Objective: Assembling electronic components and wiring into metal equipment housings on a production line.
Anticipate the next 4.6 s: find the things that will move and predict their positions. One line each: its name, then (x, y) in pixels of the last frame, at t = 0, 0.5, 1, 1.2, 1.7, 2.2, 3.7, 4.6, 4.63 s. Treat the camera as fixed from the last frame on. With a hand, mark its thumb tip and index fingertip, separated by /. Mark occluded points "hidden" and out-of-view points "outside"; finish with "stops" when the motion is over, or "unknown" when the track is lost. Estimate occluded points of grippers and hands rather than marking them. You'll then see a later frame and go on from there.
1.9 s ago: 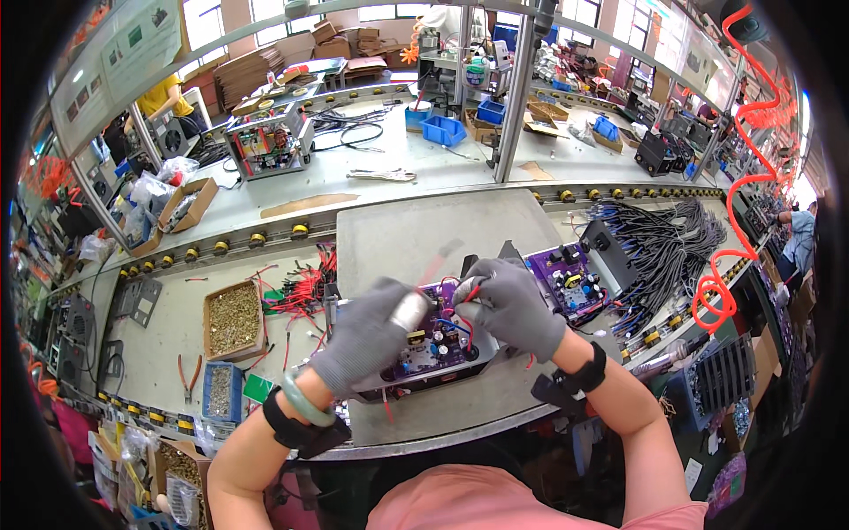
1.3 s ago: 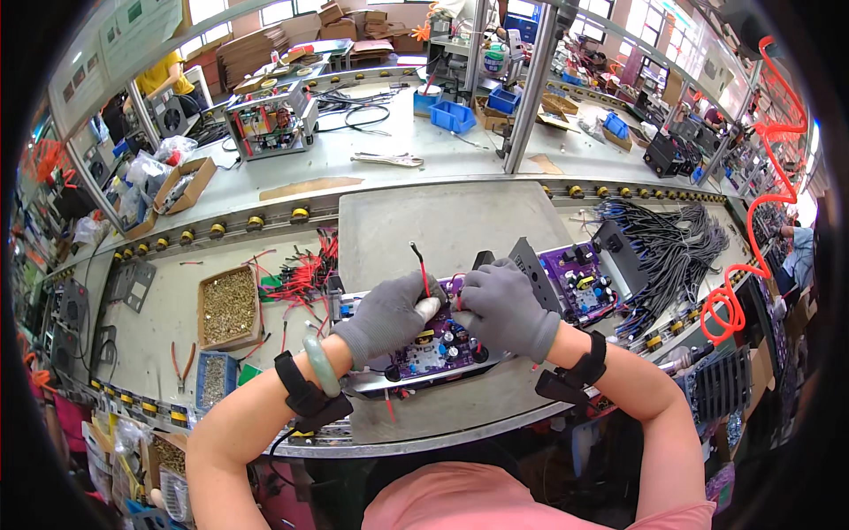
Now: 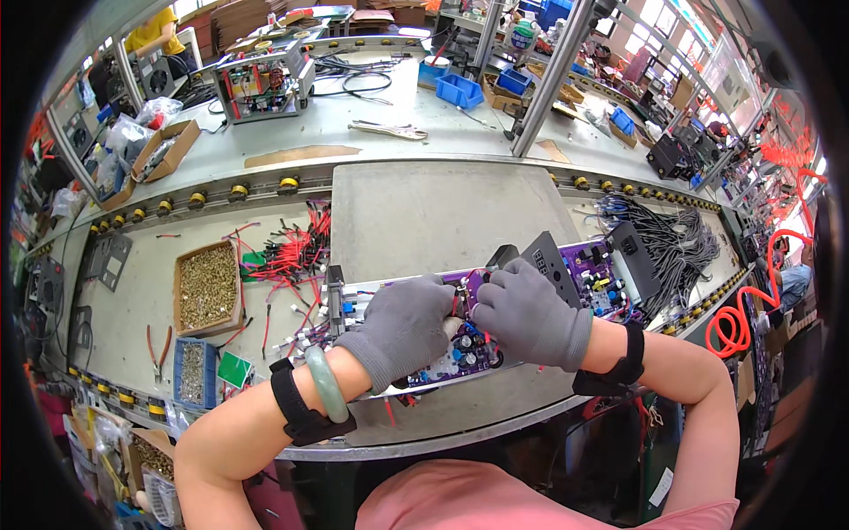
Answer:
red wire with black terminal: (455, 299) (442, 286) (432, 277) (455, 285) (447, 315) hidden (495, 283) hidden hidden
left hand: (455, 323)/(450, 317) (451, 309)/(443, 305) (451, 304)/(439, 302) (463, 309)/(452, 302) (452, 319)/(447, 308) (509, 308)/(499, 297) (483, 298)/(476, 292) (483, 286)/(474, 285) (481, 285)/(471, 286)
right hand: (486, 325)/(486, 319) (478, 317)/(481, 312) (479, 297)/(491, 300) (478, 299)/(485, 299) (477, 300)/(479, 294) (525, 296)/(529, 289) (517, 294)/(513, 271) (508, 300)/(512, 269) (508, 301)/(512, 269)

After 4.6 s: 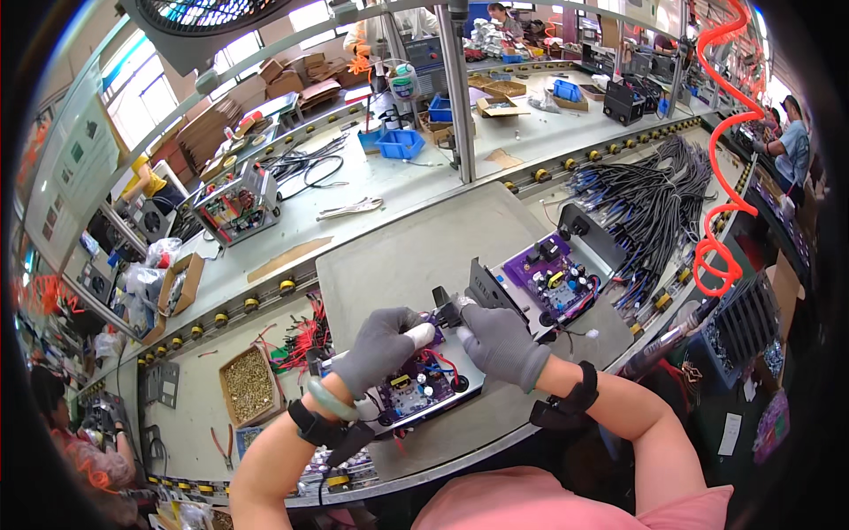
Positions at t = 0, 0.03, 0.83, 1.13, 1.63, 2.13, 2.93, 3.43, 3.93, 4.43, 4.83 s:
metal housing with purple circuit board: (403, 378) (403, 378) (403, 378) (403, 378) (403, 378) (403, 378) (403, 378) (409, 351) (299, 403) (286, 411) (286, 411)
metal housing with purple circuit board: (549, 276) (549, 276) (549, 276) (549, 276) (549, 276) (549, 276) (549, 276) (543, 286) (453, 336) (431, 348) (431, 348)
thin wire with white connector: hidden hidden hidden hidden hidden hidden hidden hidden (477, 257) (457, 263) (465, 244)
left hand: (428, 328)/(426, 328) (429, 327)/(426, 329) (429, 334)/(428, 344) (430, 330)/(431, 338) (427, 331)/(426, 327) (422, 337)/(425, 330) (428, 337)/(424, 330) (526, 358)/(501, 310) (422, 413)/(392, 354) (404, 413)/(376, 360) (406, 412)/(378, 357)
right hand: (462, 330)/(461, 301) (463, 330)/(461, 301) (463, 331)/(455, 303) (464, 335)/(461, 303) (463, 329)/(456, 308) (462, 337)/(460, 307) (450, 334)/(453, 303) (599, 238)/(603, 241) (525, 312)/(542, 306) (448, 239)/(442, 251) (479, 231)/(475, 235)

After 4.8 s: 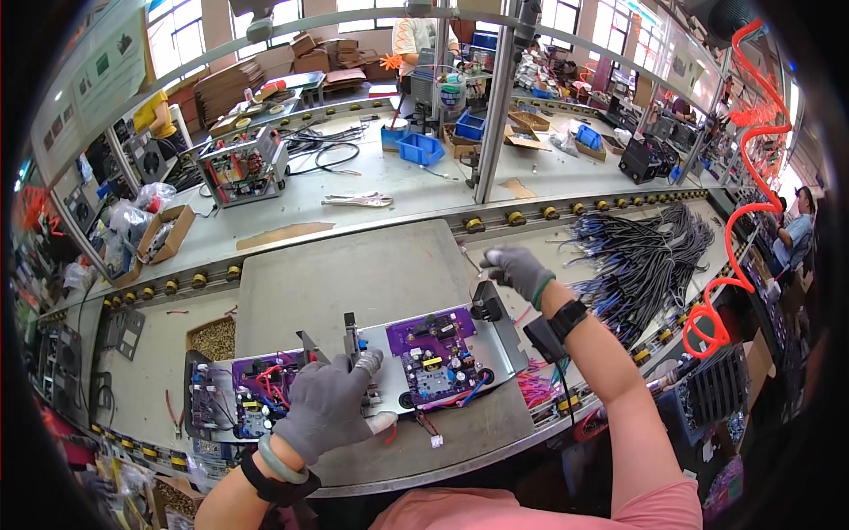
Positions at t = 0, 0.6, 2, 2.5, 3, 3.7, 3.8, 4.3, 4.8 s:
thin wire with white connector: (472, 262) (473, 274) hidden (464, 299) stops
left hand: (390, 419)/(372, 358) (393, 419)/(373, 362) (387, 418)/(375, 358) (388, 412)/(379, 353) (457, 356)/(465, 338) (462, 347)/(446, 349) (472, 368)/(460, 374) (443, 469)/(440, 444) (434, 412)/(433, 394)
right hand: (488, 252)/(482, 256) (474, 256)/(461, 256) (460, 310)/(453, 300) (479, 394)/(462, 387) (474, 344)/(478, 343) (475, 349)/(477, 344) (477, 349)/(477, 346) (463, 343)/(474, 346) (468, 348)/(474, 347)

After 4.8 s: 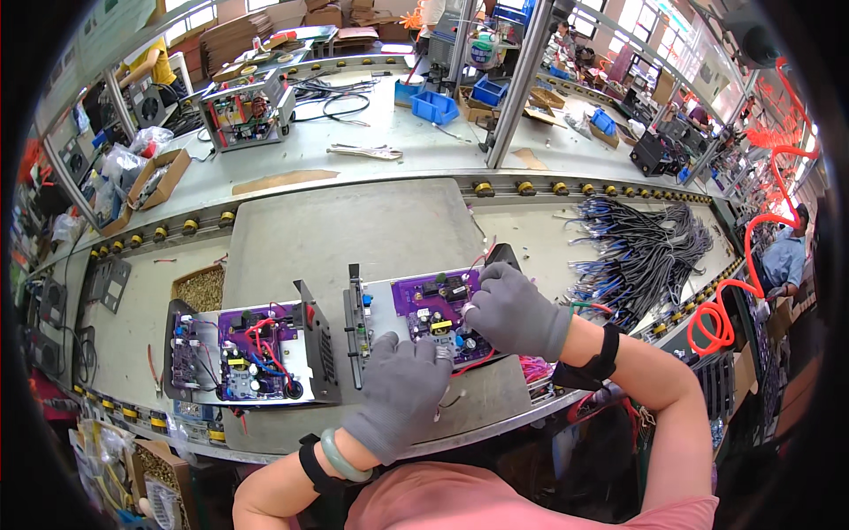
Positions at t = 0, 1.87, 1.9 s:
left hand: (438, 380)/(439, 360) (456, 326)/(469, 301) (456, 327)/(469, 302)
right hand: (478, 314)/(484, 313) (497, 357)/(472, 319) (500, 359)/(474, 319)

